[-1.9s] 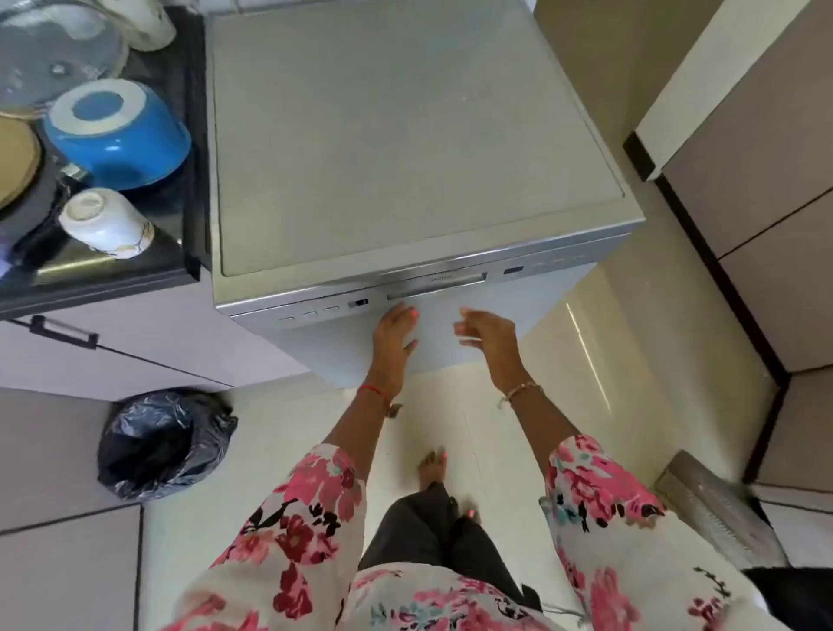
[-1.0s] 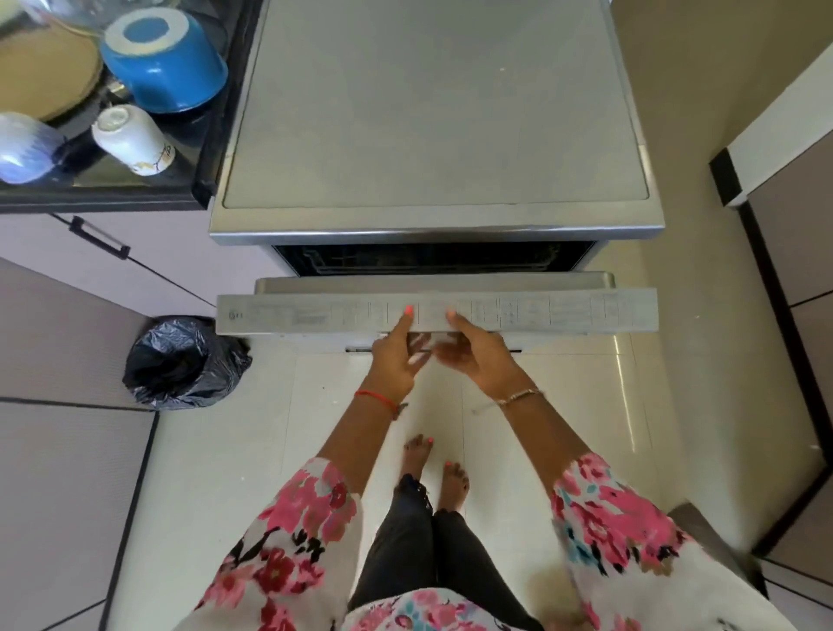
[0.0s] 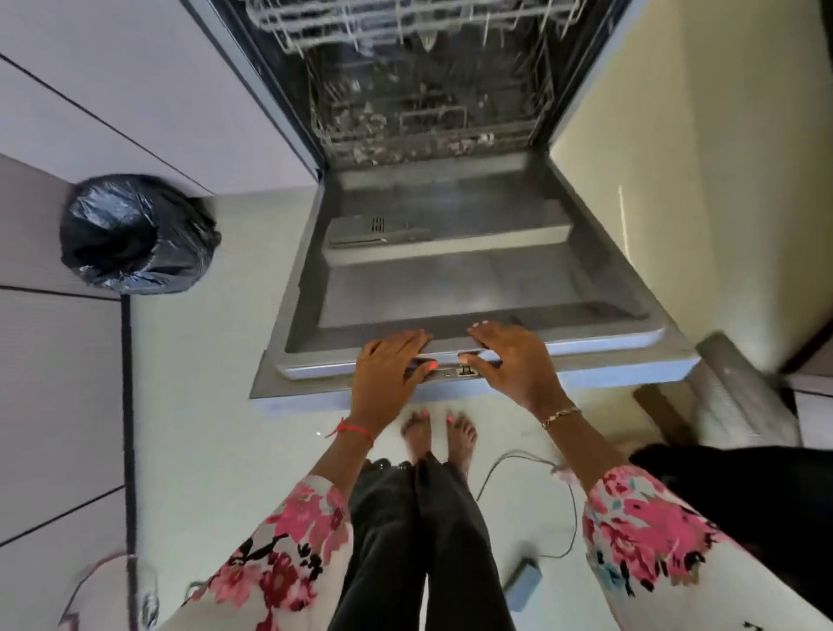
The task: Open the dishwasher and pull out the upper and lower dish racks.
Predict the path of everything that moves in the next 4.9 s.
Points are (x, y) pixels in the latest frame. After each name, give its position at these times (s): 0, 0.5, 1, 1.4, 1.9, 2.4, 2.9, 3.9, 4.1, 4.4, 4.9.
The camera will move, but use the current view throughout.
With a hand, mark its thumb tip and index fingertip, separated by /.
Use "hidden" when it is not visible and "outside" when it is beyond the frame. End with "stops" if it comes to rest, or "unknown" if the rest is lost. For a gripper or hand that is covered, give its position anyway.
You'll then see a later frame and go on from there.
silver dishwasher door: (456, 267) (453, 287) (449, 274) (445, 308) stops
lower wire dish rack: (432, 104) (432, 104) (432, 104) (432, 104) (432, 104) (430, 92) (434, 175) (448, 267) stops
upper wire dish rack: (416, 19) (416, 19) (416, 19) (416, 19) (416, 19) (416, 19) (416, 19) (416, 19) (416, 19) outside outside
left hand: (433, 361)/(427, 338) (432, 416)/(436, 394) (433, 412)/(438, 391) (431, 314)/(436, 308) (415, 151)/(418, 147) (406, 141)/(410, 140) (418, 267)/(422, 267) (428, 166)/(434, 156) (427, 24)/(430, 9) outside (417, 91)/(421, 78)
right hand: (463, 354)/(472, 335) (464, 413)/(462, 390) (460, 410)/(458, 391) (470, 316)/(466, 319) (464, 148)/(464, 147) (459, 134)/(457, 137) (475, 262)/(476, 269) (483, 168)/(475, 162) (485, 18)/(479, 9) outside (475, 75)/(473, 72)

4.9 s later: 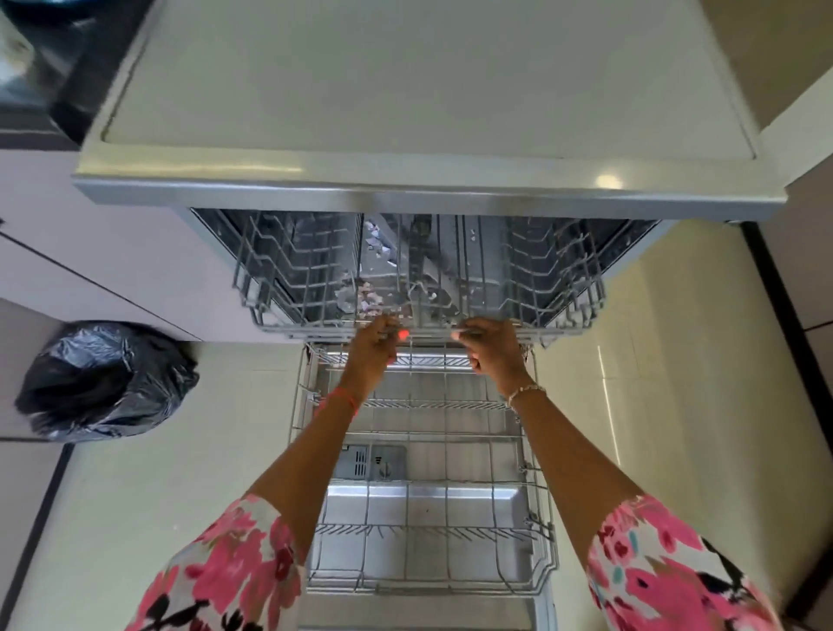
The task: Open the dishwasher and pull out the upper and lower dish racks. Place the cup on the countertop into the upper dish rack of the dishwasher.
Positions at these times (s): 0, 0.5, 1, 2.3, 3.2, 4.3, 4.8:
upper wire dish rack: (419, 267) (418, 351) (419, 406) (382, 431) stops
left hand: (400, 339)/(405, 334) (394, 548)/(395, 549) outside outside outside outside outside
right hand: (454, 335)/(453, 331) (467, 552)/(459, 543) outside outside outside outside outside

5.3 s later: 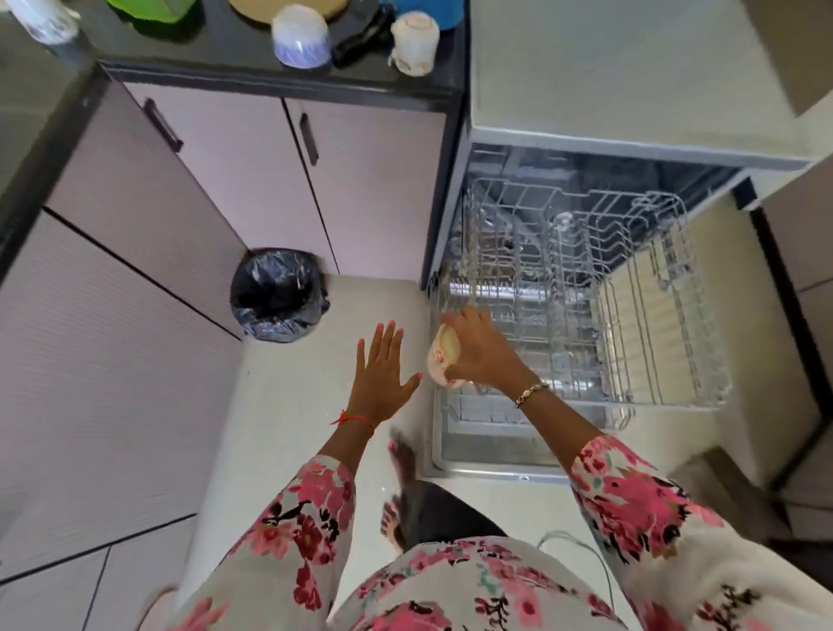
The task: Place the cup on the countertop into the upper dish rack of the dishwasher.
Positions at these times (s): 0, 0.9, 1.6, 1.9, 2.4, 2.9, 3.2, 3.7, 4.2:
red floral mug: (445, 355) (497, 350) (488, 350) (498, 348) stops
left hand: (421, 372)/(398, 329) (470, 369)/(465, 334) (474, 357)/(467, 330) (410, 266)/(403, 246) (192, 110)/(190, 95) (10, 64)/(11, 62) outside outside outside
right hand: (444, 375)/(442, 318) (495, 368)/(496, 326) (484, 367)/(480, 315) (449, 248)/(453, 217) (273, 83)/(274, 63) outside outside outside outside

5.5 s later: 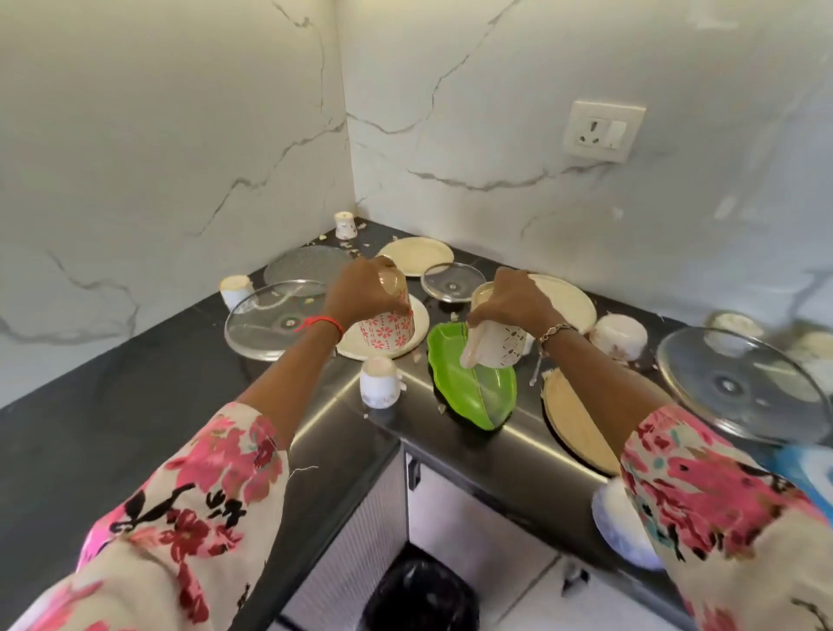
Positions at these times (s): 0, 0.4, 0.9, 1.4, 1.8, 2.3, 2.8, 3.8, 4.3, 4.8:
red floral mug: (387, 312) (410, 532) outside outside outside outside outside outside outside outside
cream mug with dark pattern: (495, 332) outside outside outside outside outside outside stops
left hand: (410, 312)/(392, 269) (437, 562)/(417, 469) outside outside outside outside outside outside outside outside
right hand: (466, 324)/(491, 294) (483, 606)/(530, 541) outside outside outside outside outside outside outside outside

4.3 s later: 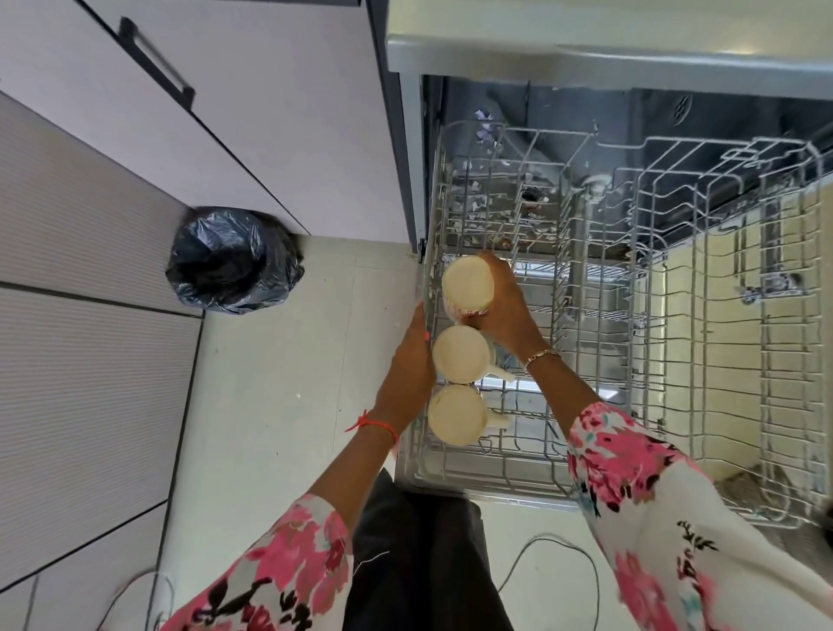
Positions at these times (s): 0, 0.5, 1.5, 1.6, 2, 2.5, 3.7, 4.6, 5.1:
left hand: (434, 340)/(422, 302) (436, 345)/(422, 302) (430, 345)/(419, 301) (432, 344)/(421, 301) (419, 338)/(415, 298) (140, 148)/(136, 103) outside outside outside
right hand: (458, 321)/(481, 258) (468, 329)/(476, 262) (472, 295)/(471, 256) (478, 292)/(473, 262) (465, 274)/(474, 246) (177, 99)/(207, 97) outside outside outside

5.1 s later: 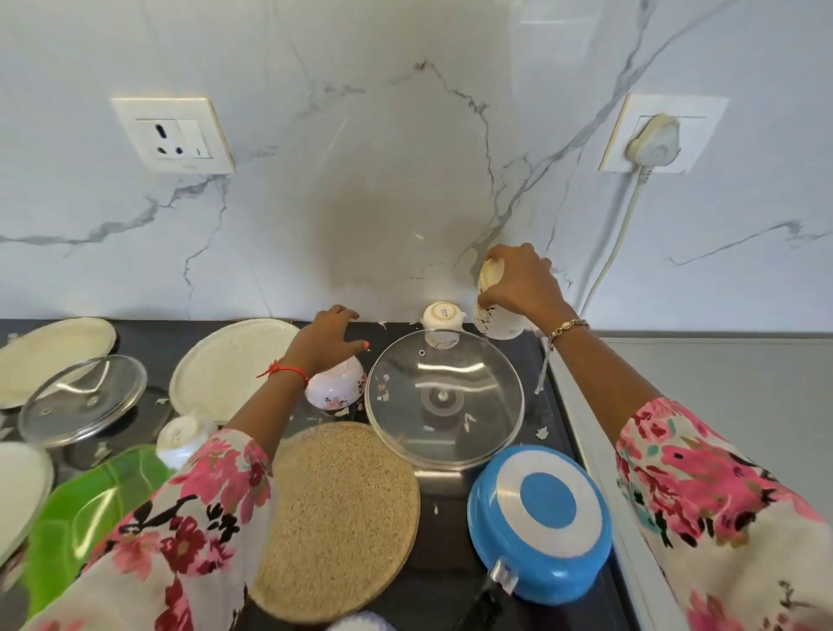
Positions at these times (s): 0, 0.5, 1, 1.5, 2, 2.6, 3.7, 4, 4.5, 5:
cream mug with dark pattern: (498, 299) outside hidden hidden hidden outside outside hidden hidden hidden
left hand: (367, 340)/(356, 313) (339, 583)/(319, 516) outside outside outside outside outside unknown
right hand: (477, 300)/(486, 255) (414, 573)/(437, 462) outside unknown

